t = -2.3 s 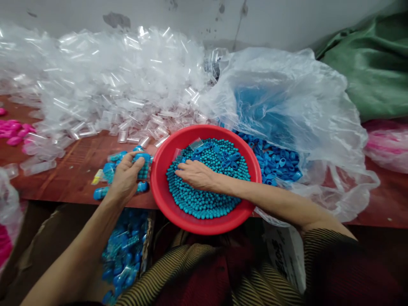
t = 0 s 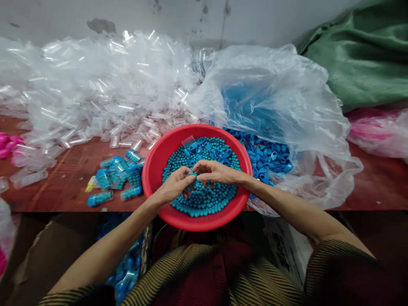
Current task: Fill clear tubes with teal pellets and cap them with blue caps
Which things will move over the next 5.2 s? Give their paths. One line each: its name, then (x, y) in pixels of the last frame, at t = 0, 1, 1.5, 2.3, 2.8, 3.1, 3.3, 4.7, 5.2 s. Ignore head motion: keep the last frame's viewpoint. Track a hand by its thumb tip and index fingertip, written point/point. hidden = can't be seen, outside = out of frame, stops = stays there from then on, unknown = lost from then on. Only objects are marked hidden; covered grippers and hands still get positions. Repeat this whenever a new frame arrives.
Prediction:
clear plastic tube: (192, 177) (181, 179) (181, 176) (180, 180) (184, 180) (186, 181) (186, 180) (190, 181) (154, 168)
blue cap: hidden (200, 168) (187, 170) (188, 171) (191, 173) (192, 174) (191, 175) (189, 174) (157, 163)
left hand: (199, 175)/(193, 176) (190, 173)/(185, 172) (190, 173)/(188, 168) (192, 176)/(190, 164) (194, 177)/(193, 165) (196, 179)/(195, 167) (197, 178)/(195, 170) (200, 177)/(196, 172) (161, 168)/(159, 158)
right hand: (196, 179)/(192, 174) (201, 170)/(201, 169) (193, 171)/(191, 175) (196, 175)/(191, 178) (198, 177)/(193, 179) (200, 179)/(194, 180) (198, 180)/(193, 182) (187, 197)/(186, 164) (190, 176)/(189, 157)

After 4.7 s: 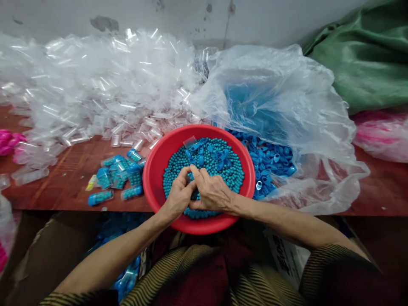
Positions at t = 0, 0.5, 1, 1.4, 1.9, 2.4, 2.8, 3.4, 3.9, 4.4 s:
clear plastic tube: (192, 184) (155, 170) hidden hidden hidden hidden hidden hidden hidden hidden
blue cap: (191, 176) (158, 164) hidden hidden hidden hidden hidden hidden hidden hidden
clear plastic tube: (189, 142) (189, 142) (188, 141) (186, 147) (185, 166) (200, 180) (214, 172) (207, 194) (188, 185) (184, 179)
blue cap: hidden hidden hidden hidden hidden hidden hidden hidden (198, 154) (191, 170)
left hand: (201, 180)/(198, 174) (162, 169)/(160, 159) unknown
right hand: (188, 199)/(188, 166) (191, 178)/(190, 158) (186, 147)/(185, 143) (189, 145)/(187, 144) (191, 168)/(187, 164) (207, 162)/(206, 160) (219, 162)/(215, 161) (214, 196)/(215, 194) (198, 161)/(199, 157) (195, 170)/(189, 174)

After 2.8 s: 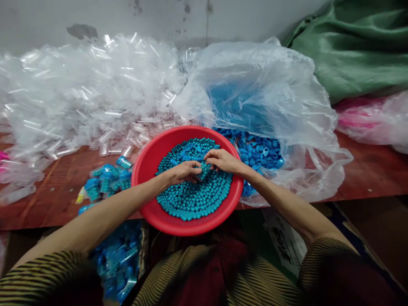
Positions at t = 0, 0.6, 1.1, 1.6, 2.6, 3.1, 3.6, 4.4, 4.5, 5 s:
clear plastic tube: (202, 173) (192, 195) (172, 189) (167, 183) (169, 188) (168, 184) (172, 190) (172, 189) (172, 191) (109, 178)
blue cap: hidden hidden (187, 155) (179, 172) (177, 179) (177, 175) (176, 178) (174, 177) (173, 180) (111, 173)
left hand: (206, 172)/(201, 169) (198, 193)/(198, 192) (179, 182)/(177, 180) (178, 180)/(174, 178) (180, 182)/(179, 174) (180, 179)/(177, 169) (185, 181)/(184, 173) (182, 177)/(180, 174) (181, 180)/(180, 178) (117, 174)/(116, 169)
right hand: (208, 161)/(204, 161) (203, 196)/(204, 194) (188, 162)/(189, 158) (182, 173)/(178, 177) (185, 186)/(181, 185) (181, 174)/(178, 158) (173, 203)/(171, 166) (177, 208)/(171, 170) (175, 209)/(169, 172) (179, 181)/(172, 171)

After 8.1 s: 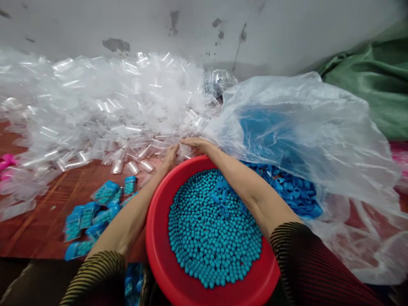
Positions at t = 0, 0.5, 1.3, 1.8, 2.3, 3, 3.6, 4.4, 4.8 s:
bunch of clear plastic tubes: (184, 150) (187, 150) (204, 192) (194, 195) stops
clear plastic tube: hidden hidden hidden (203, 227) (230, 213) (212, 216) (216, 224) (234, 229) (232, 244)
left hand: (178, 142)/(180, 143) (191, 152)/(186, 141) (197, 193)/(201, 175) (204, 230)/(205, 226) (241, 212)/(237, 211) (218, 214)/(217, 212) (213, 236)/(220, 228) (243, 236)/(235, 222) (242, 246)/(233, 237)
right hand: (177, 139)/(179, 142) (193, 149)/(191, 141) (221, 187)/(216, 180) (225, 212)/(217, 208) (239, 209)/(231, 204) (233, 217)/(222, 210) (231, 219)/(223, 212) (238, 211)/(228, 208) (242, 242)/(232, 232)

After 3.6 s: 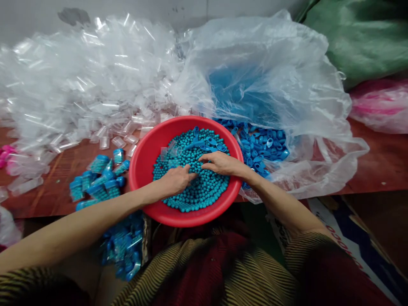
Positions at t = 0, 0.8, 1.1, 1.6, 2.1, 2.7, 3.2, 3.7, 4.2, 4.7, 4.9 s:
clear plastic tube: (193, 175) (204, 173) (197, 180) (176, 182) (153, 176) (177, 173) (173, 175) (176, 173) (178, 173) (180, 179) (147, 169)
blue cap: hidden hidden hidden hidden hidden (180, 164) (176, 167) (180, 166) (178, 163) (177, 170) (151, 163)
left hand: (190, 183)/(197, 178) (209, 176)/(207, 170) (202, 177)/(201, 178) (183, 183)/(182, 179) (156, 170)/(159, 168) (182, 171)/(181, 162) (179, 170)/(180, 162) (182, 170)/(181, 163) (184, 169)/(184, 158) (185, 173)/(184, 171) (153, 168)/(154, 159)
right hand: (202, 167)/(197, 164) (205, 157)/(198, 157) (204, 176)/(199, 173) (199, 182)/(199, 183) unknown

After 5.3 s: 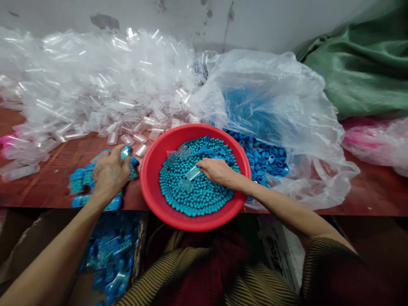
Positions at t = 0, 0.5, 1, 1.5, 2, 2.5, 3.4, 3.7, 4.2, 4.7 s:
clear plastic tube: hidden (176, 162) (193, 170) (198, 175) (209, 176) (212, 177) (190, 174) (189, 175) (187, 177) (189, 175)
blue cap: hidden hidden hidden hidden hidden hidden (202, 157) (200, 163) (205, 167) (201, 168)
left hand: (131, 155)/(126, 146) (177, 168)/(180, 162) (194, 174)/(197, 167) (201, 181)/(203, 178) (220, 180)/(216, 176) (216, 181)/(211, 180) (197, 171)/(193, 170) (198, 171)/(194, 170) (196, 174)/(193, 170) (193, 168)/(192, 168)
right hand: (201, 169)/(197, 169) (202, 175)/(198, 173) (199, 174)/(202, 171) (211, 169)/(209, 169) (220, 167)/(214, 168) (214, 174)/(210, 171) (206, 166)/(207, 165) (203, 171)/(198, 169) (208, 172)/(203, 168) (200, 176)/(192, 166)

